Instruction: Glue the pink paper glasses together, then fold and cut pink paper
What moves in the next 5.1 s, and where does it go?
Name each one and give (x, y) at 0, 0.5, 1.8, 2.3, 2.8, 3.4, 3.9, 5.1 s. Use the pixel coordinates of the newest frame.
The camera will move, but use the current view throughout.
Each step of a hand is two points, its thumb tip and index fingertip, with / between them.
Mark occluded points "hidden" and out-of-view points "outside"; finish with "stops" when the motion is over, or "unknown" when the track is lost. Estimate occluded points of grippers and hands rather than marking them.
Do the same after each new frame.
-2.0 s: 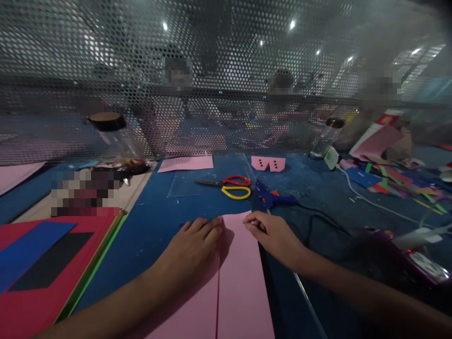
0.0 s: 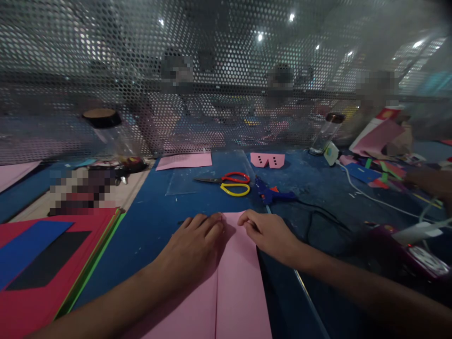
left hand: (217, 237)/(224, 227) (221, 236)/(226, 223) (215, 242)/(224, 230) (211, 246)/(225, 230) (203, 257)/(223, 243) stops
right hand: (248, 223)/(239, 224) (245, 216)/(239, 217) (246, 223)/(235, 225) (248, 225)/(235, 227) (246, 227)/(236, 227) (248, 231)/(237, 233) stops

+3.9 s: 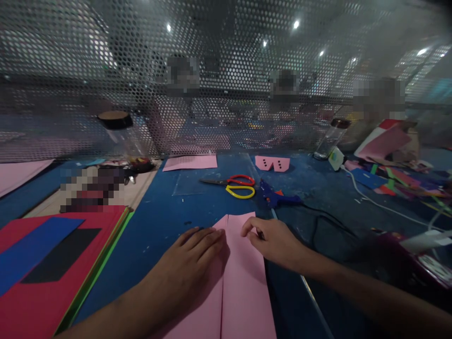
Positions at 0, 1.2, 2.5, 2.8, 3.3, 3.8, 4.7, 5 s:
folded pink paper triangle: (208, 301) (209, 301) (198, 284) (198, 285) (192, 274) (192, 275) (192, 265) (192, 264)
pink paper strip: (245, 281) (245, 282) (244, 271) (244, 271) (245, 265) (244, 266) (246, 254) (245, 252)

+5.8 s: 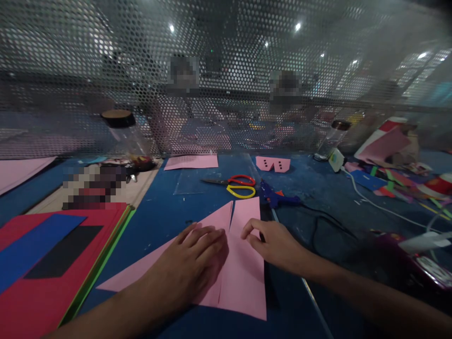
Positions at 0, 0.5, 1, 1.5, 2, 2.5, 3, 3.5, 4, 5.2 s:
folded pink paper triangle: (192, 264) (194, 252) stops
pink paper strip: (245, 254) (246, 243) (245, 243) (246, 246) (246, 246) (247, 241) (246, 242) (248, 242) (247, 241) (245, 238)
left hand: (213, 258)/(230, 241) (211, 262)/(230, 242) (211, 264)/(230, 243) (214, 264)/(231, 242) (216, 265)/(231, 242) (211, 265)/(232, 245) (213, 264)/(231, 243) (212, 264)/(232, 247) (210, 266)/(230, 249) (213, 258)/(223, 233)
right hand: (254, 237)/(243, 238) (252, 229)/(244, 227) (252, 234)/(242, 234) (254, 233)/(241, 235) (254, 235)/(243, 236) (252, 235)/(242, 233) (254, 239)/(242, 238) (251, 242)/(241, 240) (254, 247)/(242, 250) (253, 245)/(243, 243)

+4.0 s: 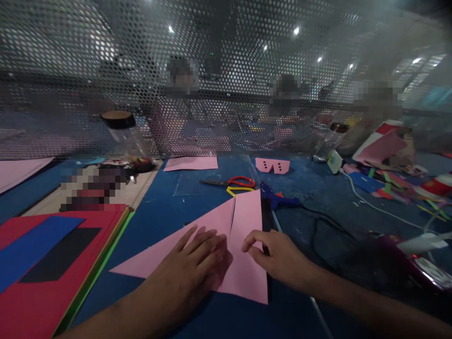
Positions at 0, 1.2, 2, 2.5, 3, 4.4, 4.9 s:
left hand: (210, 268)/(231, 251) (213, 260)/(224, 234) (191, 241)/(205, 219) (198, 240)/(203, 221) (190, 235)/(201, 220) (207, 266)/(230, 253) (207, 276)/(231, 261)
right hand: (255, 249)/(243, 252) (254, 247)/(243, 244) (254, 243)/(244, 242) (255, 243)/(244, 241) (255, 240)/(246, 240) (254, 245)/(242, 249) (252, 249)/(242, 249)

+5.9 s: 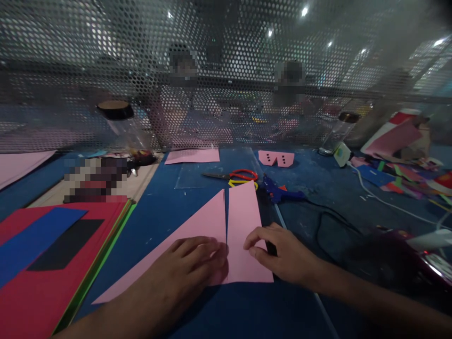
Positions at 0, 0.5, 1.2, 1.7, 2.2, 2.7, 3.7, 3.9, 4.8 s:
folded pink paper triangle: (192, 247) (193, 248) (193, 250) (193, 250) (193, 250) (193, 252) (192, 246) (191, 246) (185, 263)
pink paper strip: (245, 232) (246, 231) (246, 230) (246, 229) (246, 229) (246, 230) (245, 233) (248, 231) (209, 179)
left hand: (210, 276)/(231, 266) (212, 275)/(231, 264) (209, 278)/(231, 270) (204, 277)/(230, 274) (197, 277)/(231, 277) (202, 278)/(231, 277) (218, 274)/(225, 254) (203, 280)/(229, 272) (184, 172)/(186, 160)
right hand: (255, 249)/(245, 250) (257, 253)/(245, 254) (258, 260)/(244, 265) (255, 263)/(242, 268) (254, 267)/(244, 268) (256, 267)/(244, 271) (255, 267)/(243, 268) (254, 265)/(241, 270) (257, 266)/(242, 263)

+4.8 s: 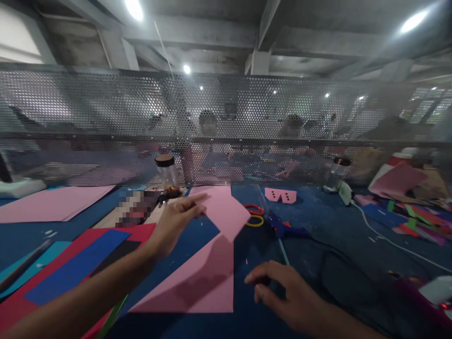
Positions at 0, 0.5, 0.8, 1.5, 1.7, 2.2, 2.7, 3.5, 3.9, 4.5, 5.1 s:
folded pink paper triangle: (201, 282) (201, 282) (201, 282) (207, 279) (207, 279) (206, 278) (207, 279) (208, 278) (210, 275) (221, 289) (228, 301)
pink paper strip: (223, 211) (214, 194) stops
left hand: (207, 206)/(208, 197) (205, 188)/(206, 188) unknown
right hand: (258, 289)/(246, 285) (259, 300)/(245, 297) (259, 301)/(246, 301) (256, 289)/(246, 292) (256, 290)/(246, 293) (256, 289)/(247, 293) (257, 291)/(247, 295) (258, 292)/(248, 295) (257, 291)/(248, 295) (267, 263)/(254, 260) (261, 256)/(260, 265)

